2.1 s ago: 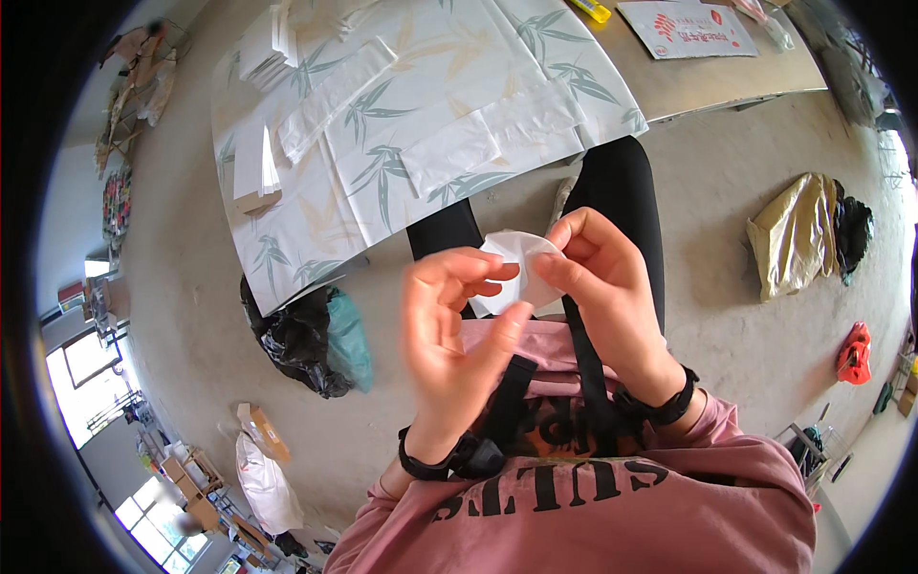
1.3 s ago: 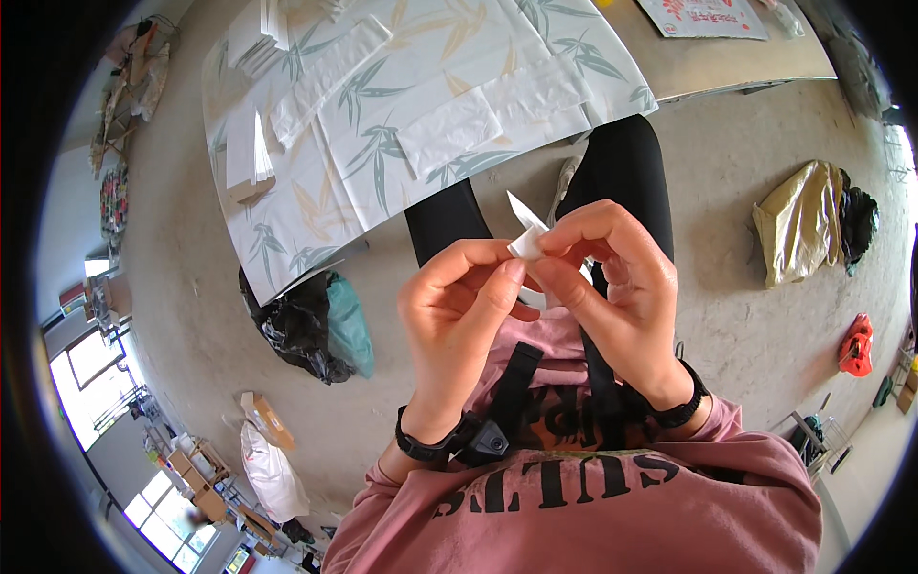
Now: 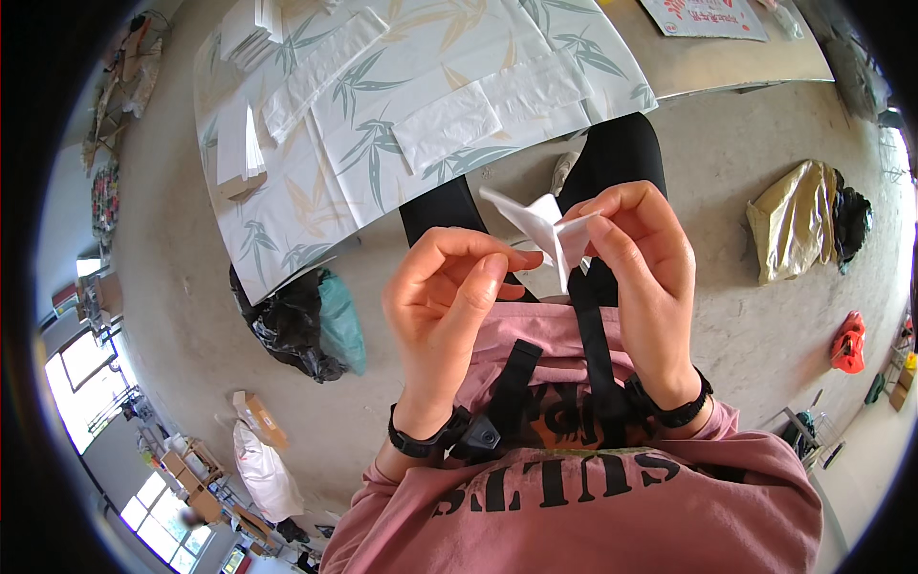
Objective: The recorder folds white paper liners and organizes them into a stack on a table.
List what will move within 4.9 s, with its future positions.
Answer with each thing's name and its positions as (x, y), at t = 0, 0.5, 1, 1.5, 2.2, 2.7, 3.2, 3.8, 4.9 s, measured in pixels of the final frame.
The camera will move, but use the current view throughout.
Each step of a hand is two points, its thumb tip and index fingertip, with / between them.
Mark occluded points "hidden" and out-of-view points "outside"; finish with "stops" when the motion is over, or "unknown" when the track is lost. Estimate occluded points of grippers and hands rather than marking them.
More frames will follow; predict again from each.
white paper liner: (548, 230) (512, 228) (512, 237) (517, 233) (517, 235) (516, 234) (524, 233) (524, 224) (525, 248)
left hand: (499, 265)/(501, 252) (528, 268)/(513, 243) (530, 284)/(514, 267) (517, 278)/(512, 265) (529, 278)/(524, 259) (522, 275)/(516, 262) (532, 273)/(532, 262) (529, 267)/(528, 253) (530, 286)/(528, 275)
right hand: (596, 223)/(594, 215) (555, 258)/(556, 240) (565, 270)/(552, 251) (551, 277)/(551, 254) (559, 266)/(562, 251) (561, 273)/(554, 251) (568, 264)/(571, 254) (570, 260)/(568, 251) (567, 276)/(565, 267)

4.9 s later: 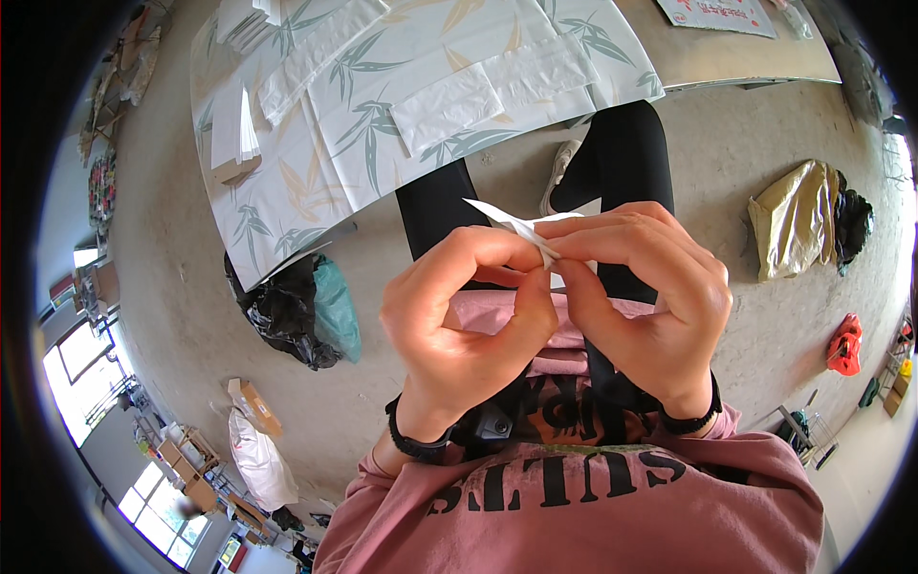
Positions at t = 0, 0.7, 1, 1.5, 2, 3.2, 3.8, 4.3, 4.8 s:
white paper liner: (528, 232) (525, 208) (536, 227) (550, 241) (497, 195) (354, 150) (379, 137) (391, 133) (390, 133)
left hand: (532, 273)/(530, 261) (531, 270)/(531, 255) (536, 277)/(535, 267) (527, 274)/(518, 262) (432, 260)/(448, 246) (309, 211)/(312, 215) (335, 179)/(298, 190) (343, 186)/(306, 191) (341, 184)/(304, 191)
right hand: (572, 264)/(570, 254) (576, 261)/(582, 253) (582, 273)/(585, 262) (595, 258)/(592, 240) (592, 174)/(575, 173) (482, 104)/(496, 87) (486, 116)/(503, 87) (494, 114)/(512, 79) (493, 119)/(513, 80)

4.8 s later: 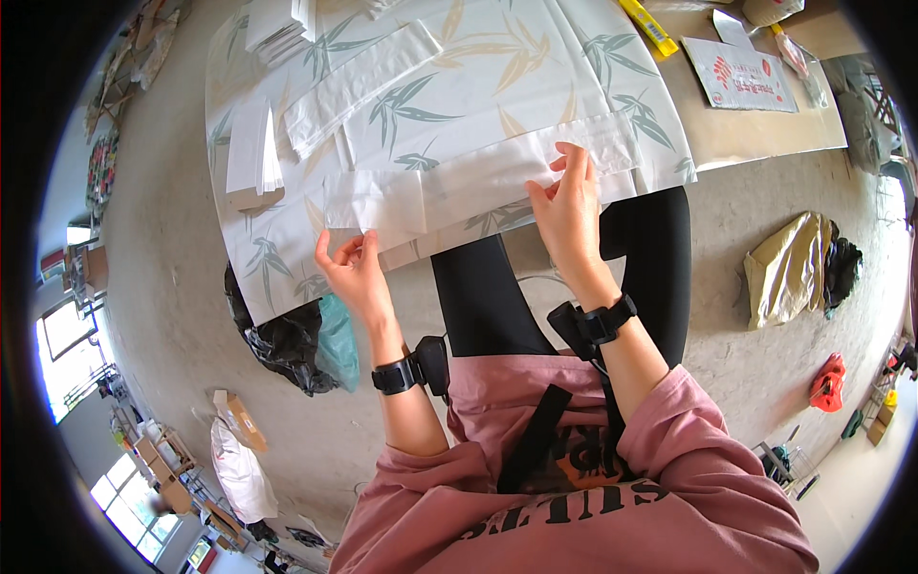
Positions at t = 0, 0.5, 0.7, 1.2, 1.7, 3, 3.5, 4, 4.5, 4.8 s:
white paper liner: (438, 195) (437, 196) (438, 195) (436, 195) (426, 198) (390, 200) stops
white paper liner: (574, 156) (574, 156) (574, 156) (574, 156) (574, 156) (533, 155) (500, 167) (498, 172) (488, 175) (497, 173)
left hand: (371, 232)/(329, 232) (372, 230)/(329, 230) (372, 231)/(329, 230) (373, 235)/(329, 233) (502, 230)/(489, 187) (482, 159)/(471, 151) (455, 181)/(429, 156) (448, 186)/(419, 160) (447, 186)/(415, 161) (473, 193)/(444, 152)
right hand: (535, 189)/(560, 151) (539, 187)/(561, 149) (538, 186)/(560, 149) (539, 185)/(558, 148) (588, 191)/(602, 158) (524, 181)/(533, 165) (514, 190)/(529, 156) (568, 135)/(573, 119) (551, 130)/(549, 117) (563, 127)/(556, 115)

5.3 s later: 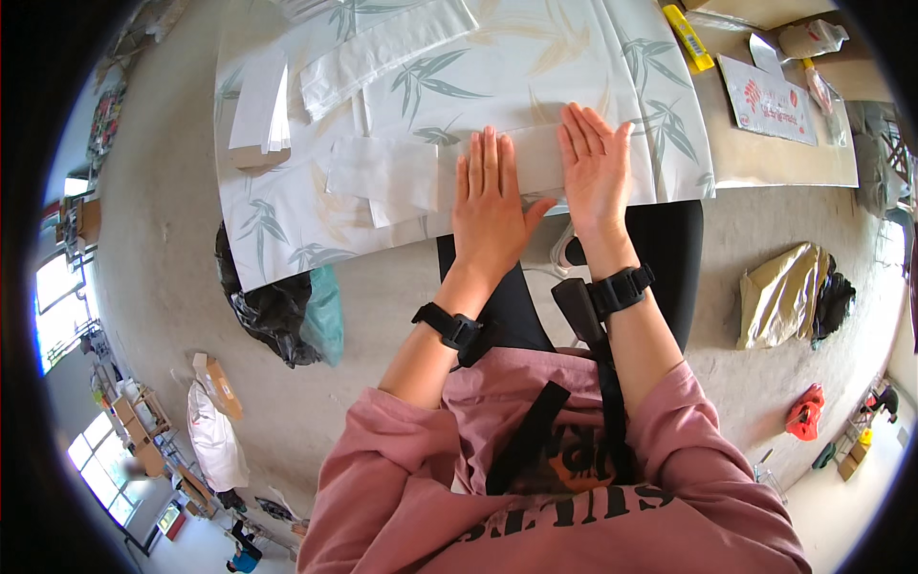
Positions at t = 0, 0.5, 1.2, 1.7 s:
white paper liner: (416, 175) (410, 175) (413, 170) (467, 162)
left hand: (551, 199)/(504, 139) (358, 184)/(327, 177) (342, 167)/(334, 176) (502, 196)/(476, 191)
right hand: (630, 126)/(581, 109) (671, 159)/(639, 142) (519, 223)/(515, 208) (454, 185)/(472, 141)

